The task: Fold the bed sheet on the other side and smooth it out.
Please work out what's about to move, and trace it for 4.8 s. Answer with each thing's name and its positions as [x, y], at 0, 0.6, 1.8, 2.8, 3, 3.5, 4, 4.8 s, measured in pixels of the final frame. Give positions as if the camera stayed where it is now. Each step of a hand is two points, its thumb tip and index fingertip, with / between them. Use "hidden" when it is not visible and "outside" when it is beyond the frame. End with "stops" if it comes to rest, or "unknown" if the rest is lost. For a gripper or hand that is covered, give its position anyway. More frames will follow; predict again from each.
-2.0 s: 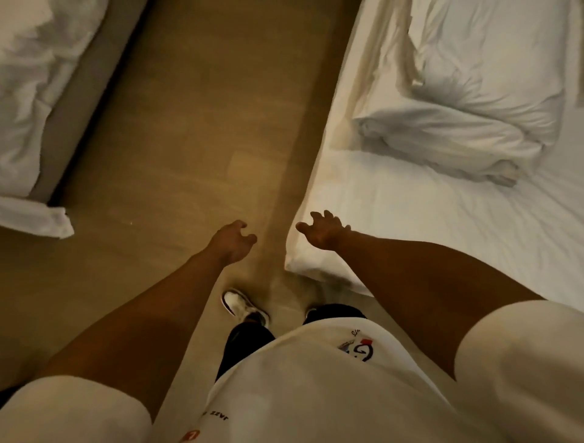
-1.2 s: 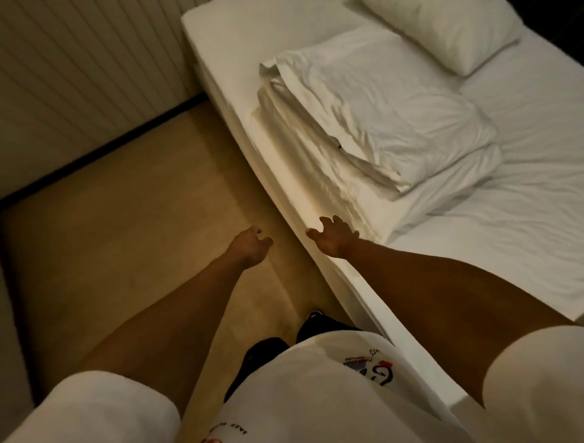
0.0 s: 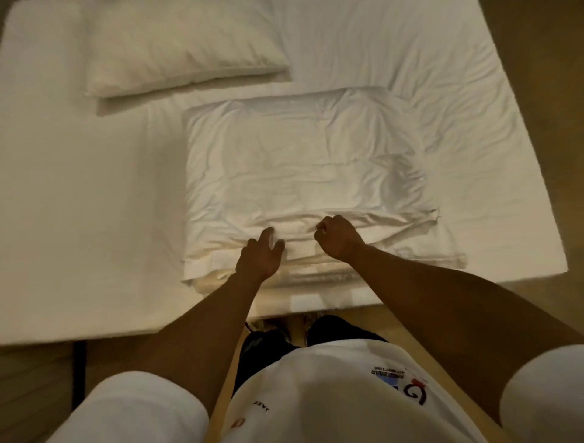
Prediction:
folded white duvet: [312, 178] [312, 178] [312, 178] [297, 193] [300, 194] [283, 232] [131, 306] outside
left hand: [282, 239]/[271, 235] [284, 226]/[282, 255] [295, 236]/[289, 285] [295, 247]/[294, 269] [297, 248]/[297, 260] [221, 298]/[219, 300] outside outside
right hand: [318, 232]/[321, 229] [318, 214]/[322, 199] [310, 174]/[308, 160] [290, 126]/[302, 116] [295, 124]/[307, 115] [286, 132]/[305, 130] [168, 193]/[209, 194] outside/[60, 145]

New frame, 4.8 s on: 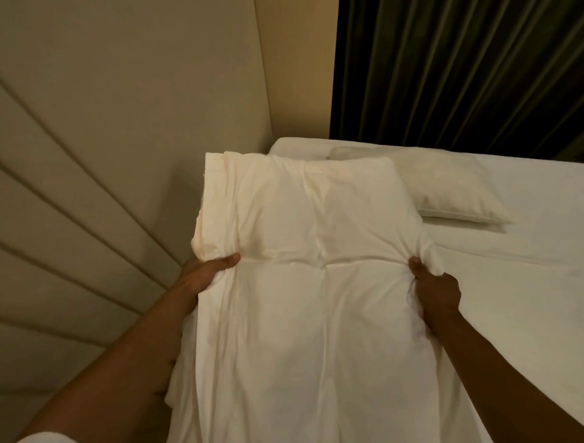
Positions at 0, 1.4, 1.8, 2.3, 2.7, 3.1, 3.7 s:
folded white duvet: [321, 288] [294, 221] [296, 222] [288, 227] [281, 229] [280, 225] [269, 223]
left hand: [240, 252]/[226, 251] [246, 263]/[211, 271] [243, 265]/[228, 270] [218, 272]/[191, 273] [310, 239]/[299, 220] [341, 260]/[324, 236] [315, 257]/[316, 238]
right hand: [411, 253]/[419, 276] [338, 312]/[341, 286] [359, 309]/[361, 305] [336, 318]/[337, 313] [353, 285]/[353, 282] [343, 278]/[363, 270] [323, 260]/[339, 247]

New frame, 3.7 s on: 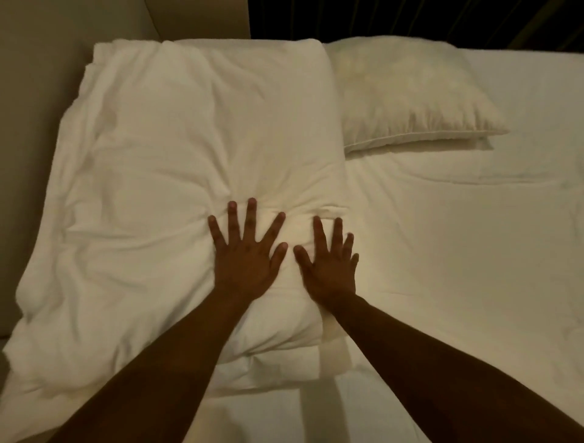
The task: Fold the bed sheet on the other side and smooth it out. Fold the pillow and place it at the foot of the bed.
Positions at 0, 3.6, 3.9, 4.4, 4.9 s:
white pillow: [406, 91] hidden [351, 82] [262, 144] [251, 190]

